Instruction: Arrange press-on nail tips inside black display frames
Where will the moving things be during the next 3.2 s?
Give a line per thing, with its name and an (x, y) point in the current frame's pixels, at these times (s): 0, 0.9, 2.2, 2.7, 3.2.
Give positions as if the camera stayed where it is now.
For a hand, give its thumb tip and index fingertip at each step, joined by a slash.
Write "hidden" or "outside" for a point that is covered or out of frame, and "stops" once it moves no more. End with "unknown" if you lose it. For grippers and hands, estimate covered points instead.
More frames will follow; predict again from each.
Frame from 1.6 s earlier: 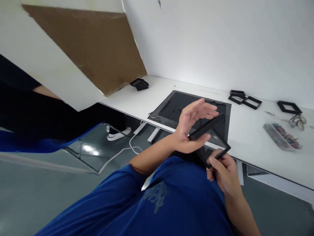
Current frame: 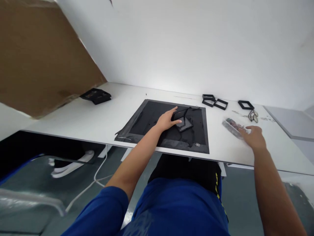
clear plastic box of nail tips: (235, 128) (212, 128) (207, 125) stops
left hand: (181, 121)/(179, 111) (178, 112)/(177, 108) (184, 122)/(182, 118) (190, 130)/(187, 125) (188, 130)/(189, 127)
right hand: (242, 128)/(245, 126) (220, 125)/(221, 121) (206, 121)/(203, 120) (202, 134)/(200, 125) (193, 129)/(191, 124)

